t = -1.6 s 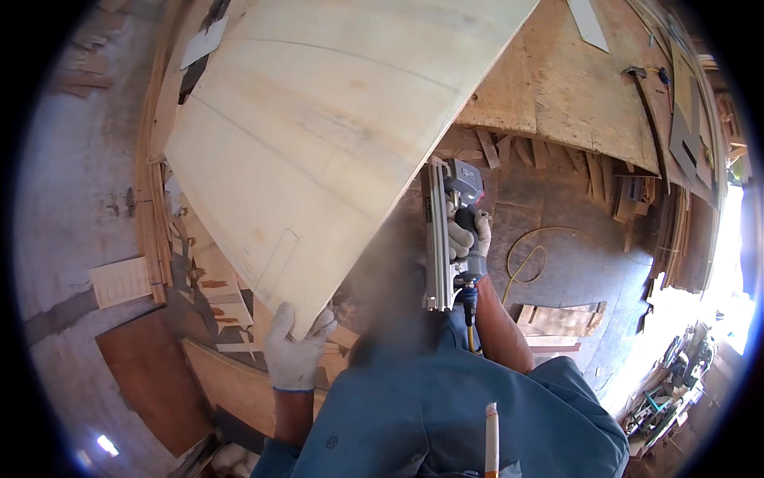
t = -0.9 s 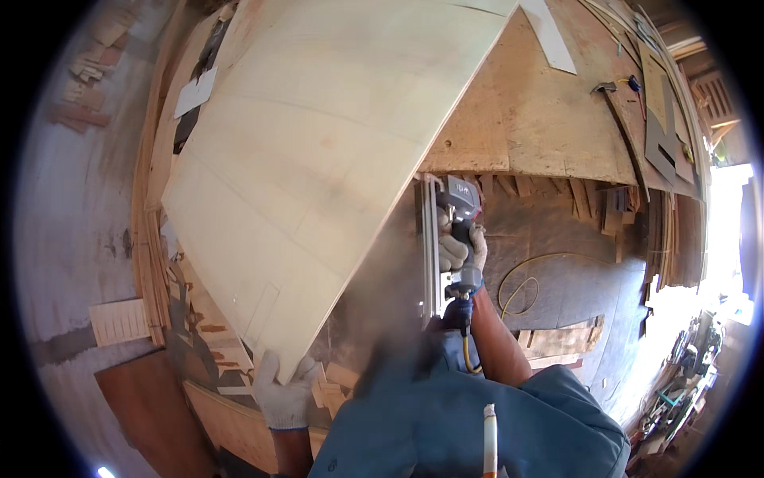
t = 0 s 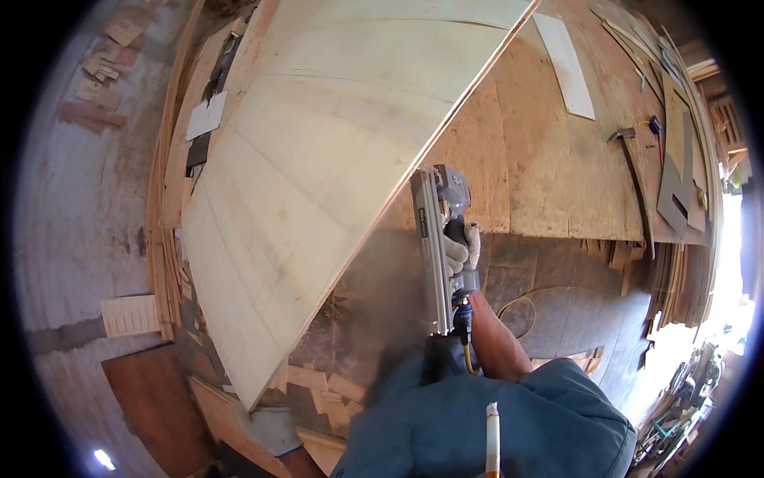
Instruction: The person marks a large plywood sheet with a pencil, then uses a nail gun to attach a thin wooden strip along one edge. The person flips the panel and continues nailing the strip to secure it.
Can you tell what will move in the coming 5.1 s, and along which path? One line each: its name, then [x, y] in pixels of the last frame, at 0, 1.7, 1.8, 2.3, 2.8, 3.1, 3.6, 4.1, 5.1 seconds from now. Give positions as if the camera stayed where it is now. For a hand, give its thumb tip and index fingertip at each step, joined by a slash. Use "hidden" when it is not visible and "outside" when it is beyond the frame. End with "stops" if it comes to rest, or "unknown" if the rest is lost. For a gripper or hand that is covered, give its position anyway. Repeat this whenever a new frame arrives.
large plywood panel: [316, 167] [354, 69] [354, 73] [449, 5] [406, 65] [408, 56] [414, 58] [464, 37] [418, 111]
grey pneumatic nail gun: [444, 237] [485, 155] [476, 153] [484, 143] [475, 155] [474, 149] [479, 154] [542, 161] [584, 181]
left hand: [239, 406]/[250, 389] [289, 275]/[308, 248] [289, 287]/[308, 263] [433, 16]/[434, 23] [529, 61]/[522, 60] [523, 50]/[513, 48] [532, 58]/[522, 49] [544, 117]/[528, 105] [471, 203]/[469, 217]
right hand: [476, 224]/[445, 222] [507, 145]/[493, 143] [497, 143]/[482, 143] [503, 132]/[481, 132] [497, 147]/[471, 140] [502, 143]/[473, 134] [506, 151]/[480, 148] [565, 166]/[547, 153] [608, 183]/[586, 173]

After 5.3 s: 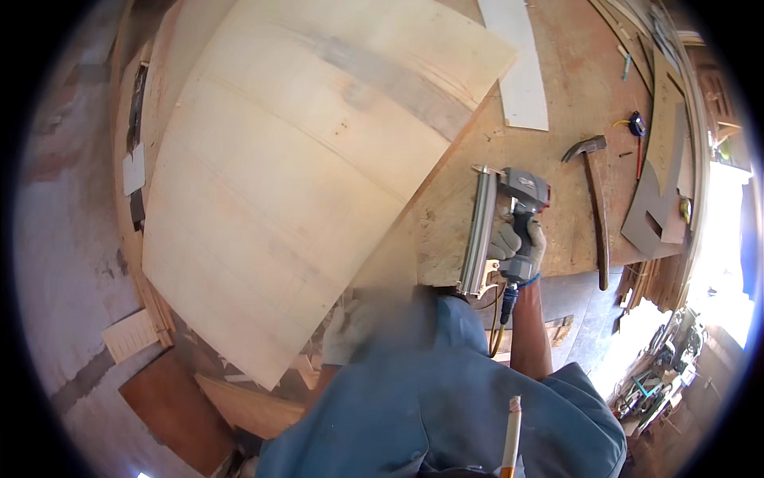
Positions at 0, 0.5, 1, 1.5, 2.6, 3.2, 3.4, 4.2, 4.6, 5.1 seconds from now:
large plywood panel: [292, 161] [290, 145] [247, 129] [253, 116] [280, 139] [291, 138] [278, 143] [287, 128] [292, 113] [292, 113]
grey pneumatic nail gun: [505, 221] [504, 205] [481, 164] [457, 113] [511, 165] [539, 114] [481, 102] [531, 196] [519, 317] [588, 341]
left hand: [337, 307]/[357, 302] [281, 331]/[302, 316] [231, 359]/[246, 345] [232, 355]/[256, 337] [295, 322]/[312, 314] [346, 188]/[347, 182] [388, 143]/[382, 126] [395, 148]/[386, 127] [479, 340]/[489, 330] [552, 369]/[551, 350]
right hand: [538, 220]/[508, 214] [536, 201]/[504, 194] [519, 163]/[485, 151] [501, 116]/[467, 91] [547, 166]/[520, 158] [529, 133]/[528, 129] [471, 112]/[486, 116] [511, 219]/[514, 201] [517, 335]/[515, 328] [595, 360]/[592, 346]

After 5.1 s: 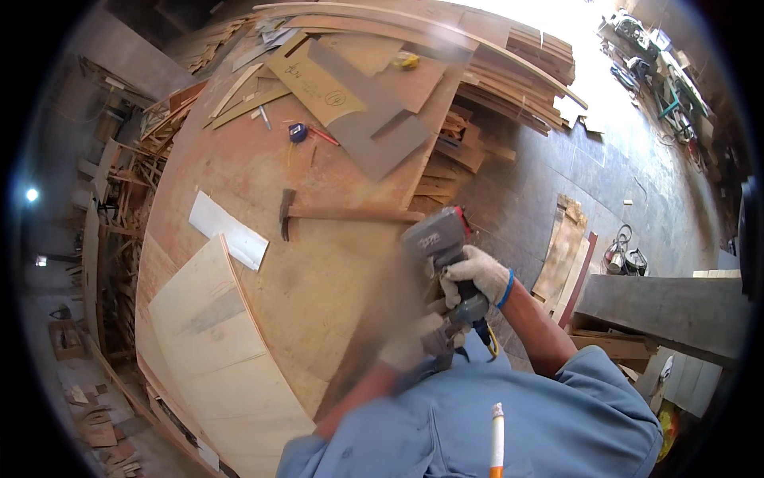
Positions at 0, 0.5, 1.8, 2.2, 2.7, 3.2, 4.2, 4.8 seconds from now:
grey pneumatic nail gun: [439, 269] [478, 188] [413, 95] [500, 110] [513, 112] [469, 109] [411, 168] [365, 196]
strip of nails: hidden hidden hidden hidden [441, 95] [387, 115] [345, 178] [316, 223]
strip of nails: hidden hidden hidden hidden hidden [380, 110] [360, 162] [360, 162]
left hand: [446, 324]/[454, 303] [485, 261]/[489, 249] [364, 148]/[370, 153] [422, 84]/[426, 76] [436, 95]/[435, 95] [378, 113]/[376, 109] [333, 183]/[343, 178] [325, 230]/[336, 230]
right hand: [446, 275]/[436, 270] [495, 185]/[480, 185] [419, 94]/[417, 101] [504, 106]/[499, 111] [519, 109]/[512, 113] [476, 100]/[468, 108] [423, 154]/[409, 166] [380, 178]/[363, 196]

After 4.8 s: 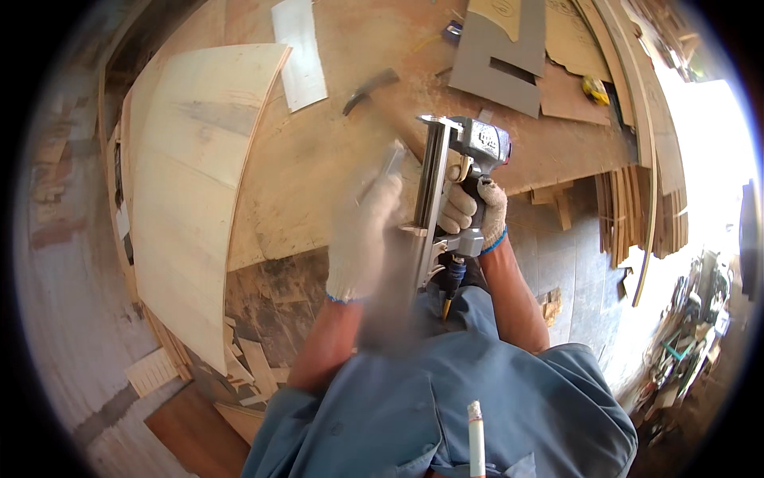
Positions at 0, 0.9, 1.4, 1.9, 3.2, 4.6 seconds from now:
large plywood panel: [185, 191] [185, 191] [185, 191] [185, 191] [155, 156] [196, 175]
grey pneumatic nail gun: [457, 179] [429, 171] [327, 217] [294, 227] [263, 115] [296, 124]
left hand: [391, 183]/[401, 188] [376, 172]/[367, 147] [287, 316]/[294, 286] [250, 298]/[261, 280] [159, 321]/[165, 313] [221, 281]/[231, 274]
right hand: [488, 183]/[456, 175] [446, 164]/[421, 165] [361, 187]/[334, 189] [301, 215]/[287, 223] [276, 102]/[263, 104] [306, 112]/[292, 117]

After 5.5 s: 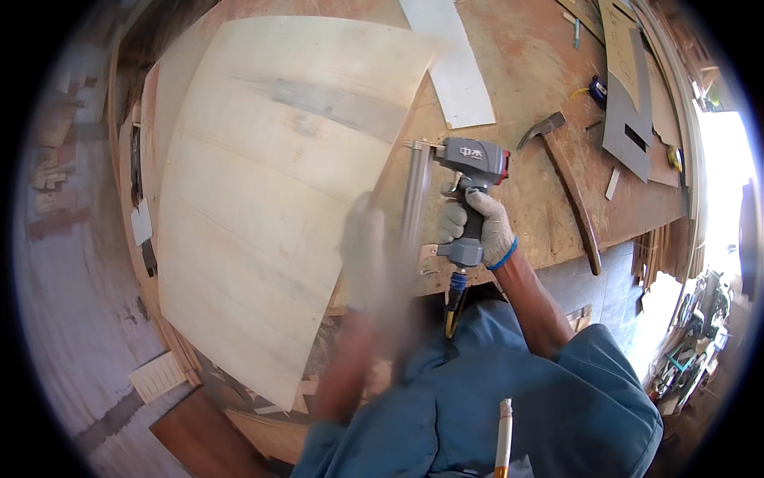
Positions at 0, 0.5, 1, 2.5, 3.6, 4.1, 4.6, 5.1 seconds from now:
large plywood panel: [269, 191] [264, 186] [273, 218] [274, 209] [256, 217] [252, 201] [254, 199] [264, 193]
grey pneumatic nail gun: [454, 194] [491, 185] [497, 181] [493, 170] [488, 178] [477, 170] [432, 178] [557, 155]
left hand: [385, 224]/[370, 202] [387, 158]/[375, 137] [326, 342]/[328, 336] [355, 233]/[376, 215] [352, 188]/[367, 177] [333, 188]/[338, 180] [326, 189]/[343, 187] [365, 192]/[373, 191]
right hand: [470, 192]/[445, 193] [514, 179]/[490, 175] [507, 166]/[488, 169] [381, 142]/[387, 150] [504, 174]/[498, 178] [488, 155]/[479, 160] [442, 160]/[423, 161] [580, 146]/[554, 146]

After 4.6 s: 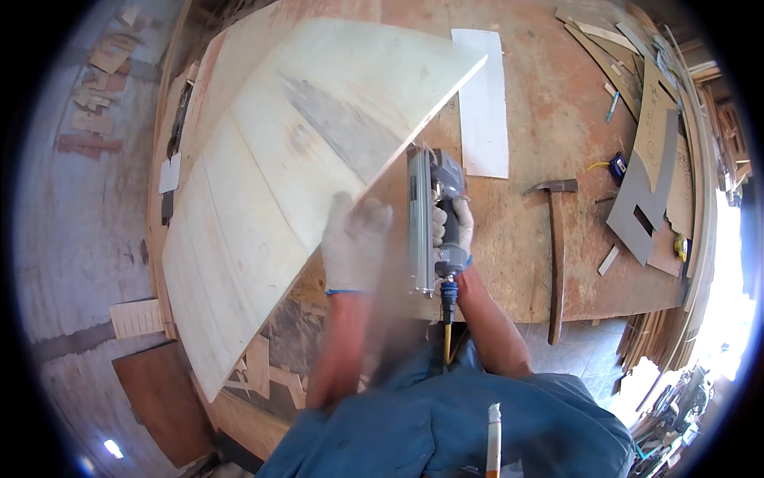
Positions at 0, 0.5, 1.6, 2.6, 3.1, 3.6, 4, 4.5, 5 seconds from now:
large plywood panel: [281, 185] [291, 182] [290, 180] [283, 214] [283, 214] [283, 214] [266, 237] [279, 227] [247, 226]
grey pneumatic nail gun: [436, 213] [549, 221] [503, 207] [559, 211] stops
left hand: [340, 196]/[355, 198] [374, 208]/[381, 209] [359, 200]/[375, 202] [321, 347]/[320, 338] [281, 374]/[284, 371] [282, 359]/[288, 350] [260, 391]/[262, 384] [246, 376]/[247, 368] [193, 363]/[193, 356]
right hand: [451, 199]/[434, 195] [579, 216]/[553, 211] [539, 199]/[513, 198] [498, 209]/[498, 209] [372, 262]/[374, 276] [370, 266]/[370, 278] [357, 299]/[366, 293] [362, 251]/[353, 262] [327, 242]/[325, 236]

